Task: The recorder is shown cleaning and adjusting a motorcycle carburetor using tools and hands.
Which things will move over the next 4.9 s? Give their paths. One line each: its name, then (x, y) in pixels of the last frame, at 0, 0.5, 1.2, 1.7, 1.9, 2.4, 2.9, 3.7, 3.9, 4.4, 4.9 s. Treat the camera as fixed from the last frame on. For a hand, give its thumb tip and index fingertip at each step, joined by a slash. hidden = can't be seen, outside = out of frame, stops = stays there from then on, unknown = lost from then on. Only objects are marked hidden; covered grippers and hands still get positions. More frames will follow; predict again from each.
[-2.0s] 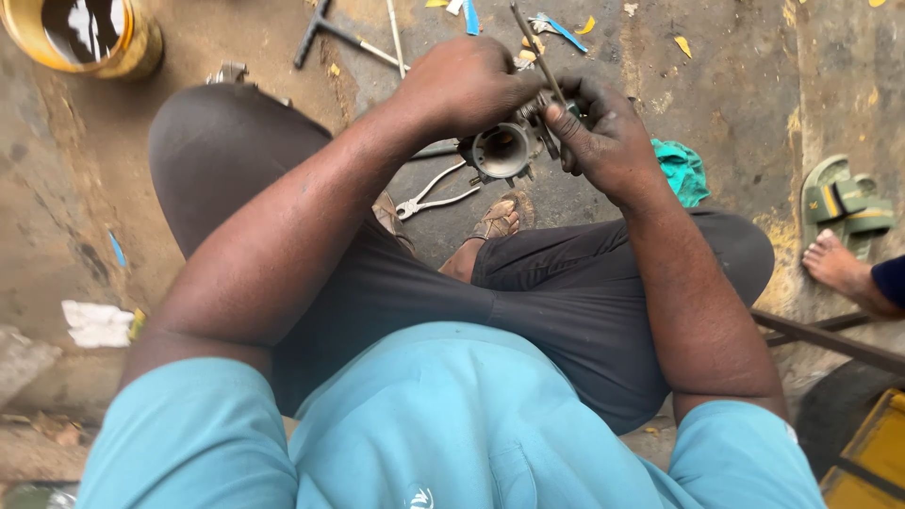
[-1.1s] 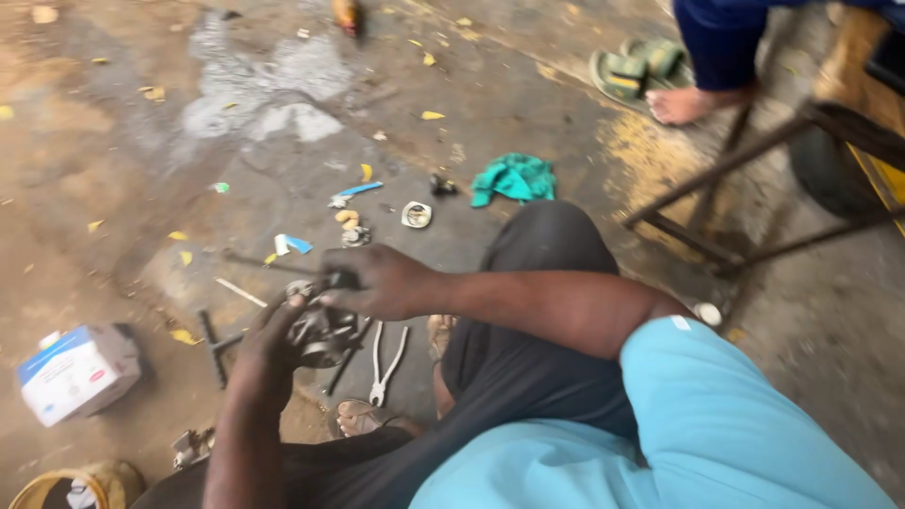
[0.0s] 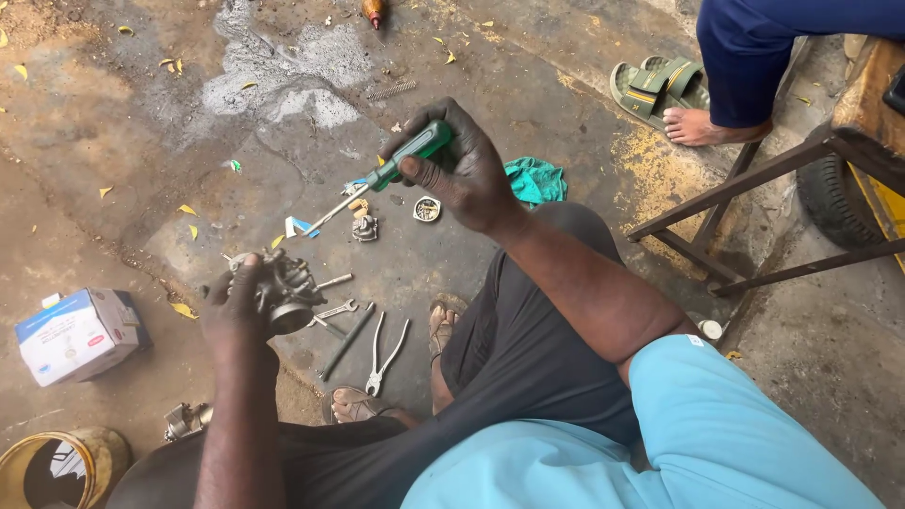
metal motorcycle carburetor: (280, 291) (296, 281) (272, 266) (265, 266) (256, 266) (253, 270) (253, 274) (241, 286) (226, 289) (190, 297) (194, 296)
green-handled screwdriver: (379, 178) (368, 195) (358, 168) (360, 169) (355, 176) (359, 185) (357, 192) (346, 214) (336, 215) (316, 246) (337, 257)
left hand: (246, 261)/(253, 264) (274, 244)/(261, 245) (242, 232)/(260, 238) (242, 234)/(243, 233) (241, 238)/(237, 234) (244, 238)/(235, 241) (240, 241)/(228, 244) (221, 253)/(214, 251) (214, 256)/(185, 257) (200, 277)/(155, 267) (211, 284)/(179, 260)
right hand: (404, 164)/(411, 134) (403, 175)/(408, 128) (391, 145)/(412, 105) (388, 137)/(414, 130) (388, 154)/(408, 146) (400, 167)/(407, 158) (396, 173)/(394, 167) (386, 186)/(376, 199) (378, 220)/(362, 204) (353, 262)/(334, 231) (353, 278)/(324, 254)

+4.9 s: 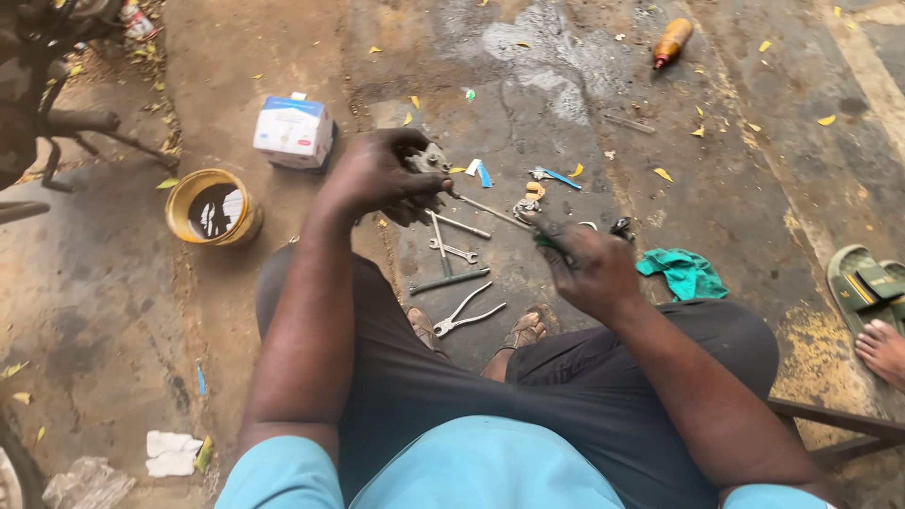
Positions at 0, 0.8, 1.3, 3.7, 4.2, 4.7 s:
metal motorcycle carburetor: (423, 177) (429, 185) (420, 192) hidden hidden (391, 197)
green-handled screwdriver: (534, 230) (523, 257) (517, 251) (482, 249) (495, 244) (499, 249)
right hand: (532, 255)/(526, 220) (517, 274)/(499, 247) (516, 273)/(506, 238) (482, 282)/(475, 247) (500, 283)/(489, 246) (491, 282)/(488, 241)

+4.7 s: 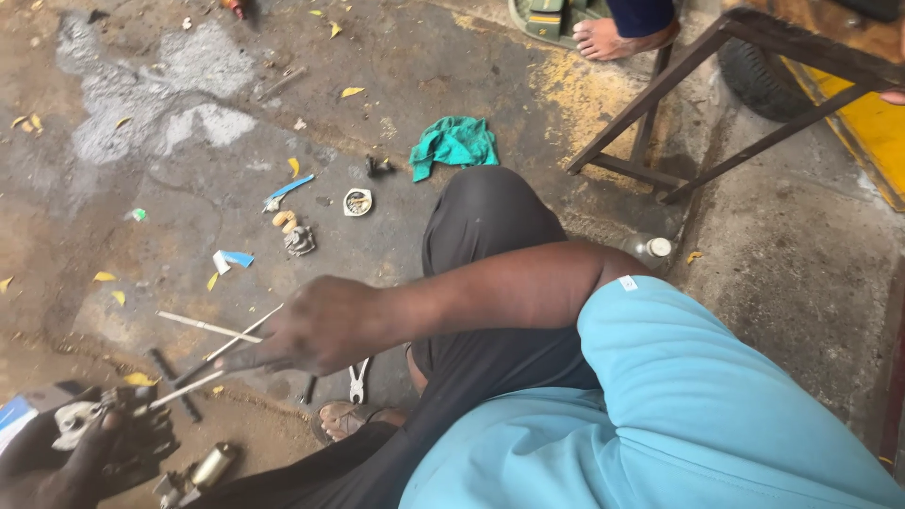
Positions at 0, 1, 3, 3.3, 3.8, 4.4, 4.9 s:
metal motorcycle carburetor: (120, 431) (116, 428) hidden (114, 411) (107, 377) (108, 391) (108, 389)
green-handled screwdriver: (226, 370) (237, 360) (220, 360) (241, 351) (249, 330) (255, 328) (249, 323)
left hand: (42, 412)/(32, 385) (110, 416)/(88, 398) unknown
right hand: (258, 394)/(206, 381) (262, 377)/(224, 368) (262, 368)/(219, 359) (260, 350)/(240, 357) (264, 333)/(241, 328) (272, 339)/(235, 323) (275, 336)/(231, 314)

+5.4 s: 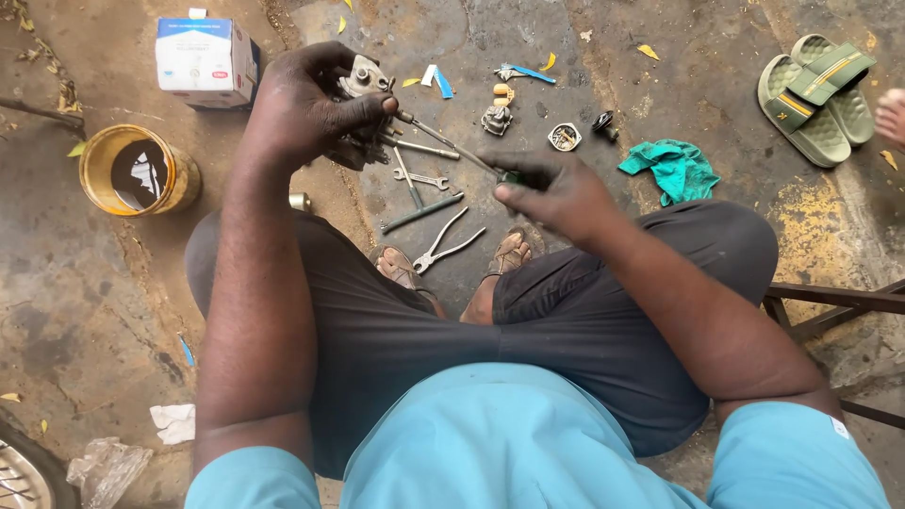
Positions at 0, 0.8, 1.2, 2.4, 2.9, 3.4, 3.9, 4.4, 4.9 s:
metal motorcycle carburetor: (363, 112) (351, 130) (359, 148) (348, 122) (349, 114) (338, 116) (333, 119) (342, 115) (340, 136)
green-handled screwdriver: (496, 171) (476, 172) (475, 179) (488, 186) (491, 177) (488, 149) (479, 151) (501, 127) (490, 137)
left hand: (392, 110)/(365, 80) (363, 113)/(358, 85) (372, 136)/(363, 111) (373, 112)/(333, 75) (360, 102)/(353, 75) (348, 97)/(334, 74) (341, 97)/(332, 78) (355, 87)/(338, 80) (333, 92)/(333, 99)
right hand: (497, 194)/(483, 149) (485, 200)/(476, 164) (480, 209)/(463, 168) (503, 194)/(482, 179) (504, 185)/(475, 161) (527, 179)/(491, 138) (496, 188)/(489, 144) (542, 115)/(521, 133) (525, 140)/(525, 129)

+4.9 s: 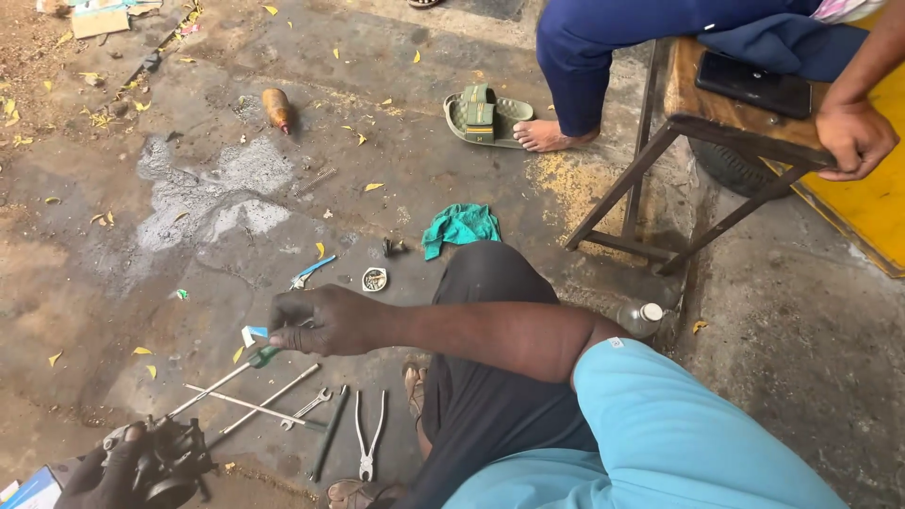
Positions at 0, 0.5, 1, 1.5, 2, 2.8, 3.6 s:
metal motorcycle carburetor: (167, 455) (176, 461) (171, 461) (177, 451) (180, 439) (187, 427) (176, 429)
green-handled screwdriver: (252, 362) (257, 349) (256, 353) (253, 348) (270, 339) (261, 326) (259, 320)
left hand: (128, 433)/(138, 434) (145, 435)/(152, 434) (141, 435)/(149, 431) (151, 423)/(161, 427) (158, 411)/(147, 419) (169, 399)/(171, 406) (128, 399)/(163, 406)
right hand: (276, 342)/(276, 332) (278, 340)/(279, 328) (280, 327)/(289, 320) (287, 340)/(278, 324) (297, 306)/(294, 307) (292, 310)/(279, 263) (280, 300)/(268, 251)

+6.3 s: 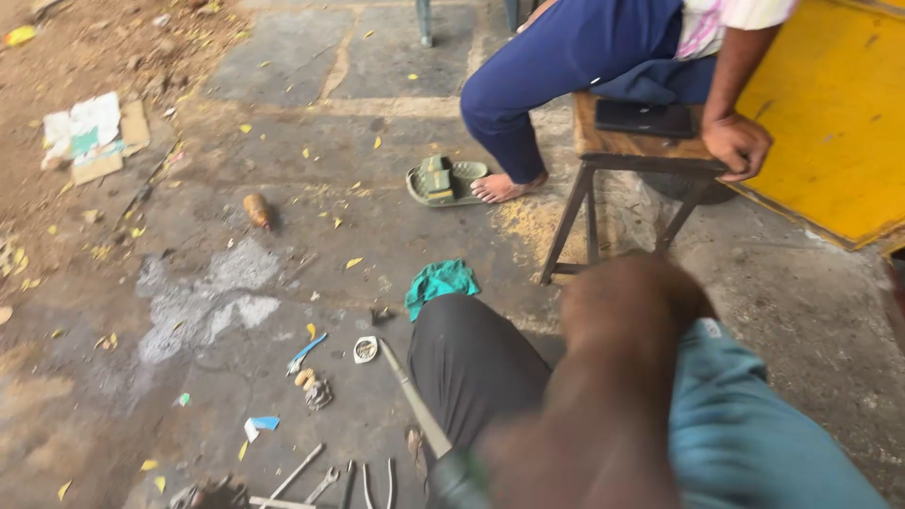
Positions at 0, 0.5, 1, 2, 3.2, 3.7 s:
green-handled screwdriver: (447, 460) (694, 74) (609, 109) (234, 459) (240, 452) (242, 450)
right hand: (599, 210)/(577, 187) (766, 126)/(711, 128) (688, 120)/(651, 118) (231, 486)/(235, 467) (234, 479)/(230, 464) (235, 473)/(244, 453)

